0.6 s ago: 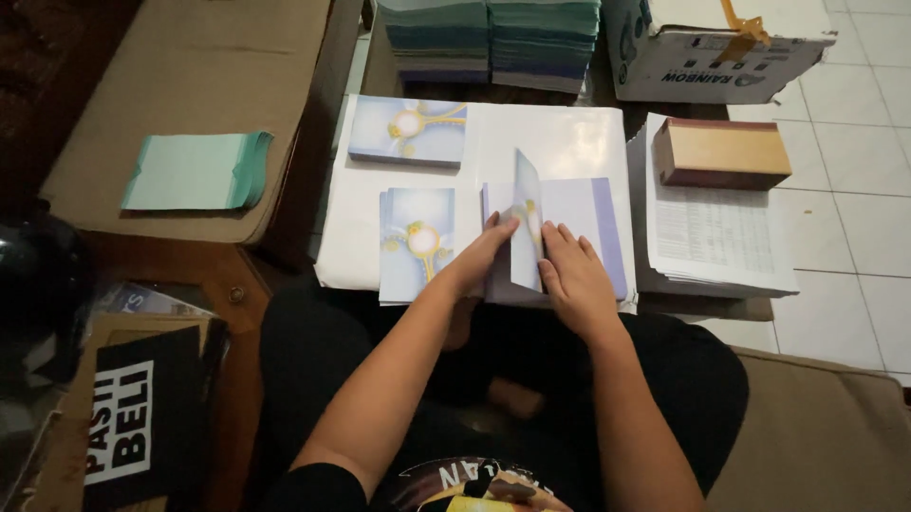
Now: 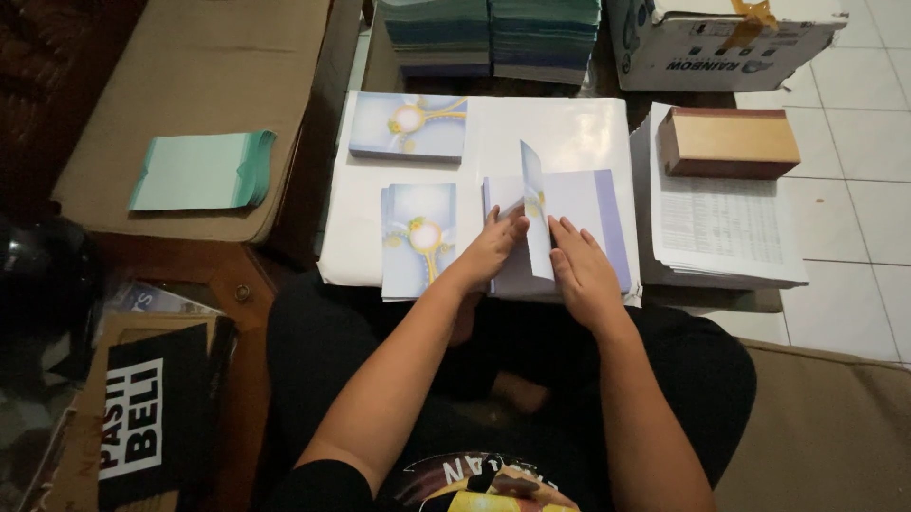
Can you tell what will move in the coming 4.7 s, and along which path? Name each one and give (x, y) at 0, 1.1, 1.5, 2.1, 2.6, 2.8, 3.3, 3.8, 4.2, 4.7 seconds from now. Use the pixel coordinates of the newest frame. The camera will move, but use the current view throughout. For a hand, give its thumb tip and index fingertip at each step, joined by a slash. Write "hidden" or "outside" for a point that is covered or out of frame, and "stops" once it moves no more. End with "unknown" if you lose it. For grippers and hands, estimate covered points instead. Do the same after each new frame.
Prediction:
blue folded card with gold monstrance design: (534, 216) (510, 236) (509, 235) (508, 236) (509, 238) (508, 239) (508, 237) (455, 229) (412, 238) (412, 238)
left hand: (529, 212)/(541, 208) (530, 201)/(535, 174) (527, 200)/(535, 172) (525, 204)/(536, 175) (535, 206)/(545, 180) (539, 208)/(546, 183) (554, 334)/(557, 259) (470, 273)/(487, 238) (528, 401)/(507, 374) (585, 389)/(560, 379)
right hand: (552, 250)/(548, 219) (553, 266)/(538, 225) (548, 236)/(535, 197) (551, 249)/(541, 207) (552, 275)/(543, 233) (547, 251)/(543, 213) (573, 244)/(563, 198) (571, 244)/(553, 205) (571, 242)/(552, 207) (575, 228)/(565, 205)

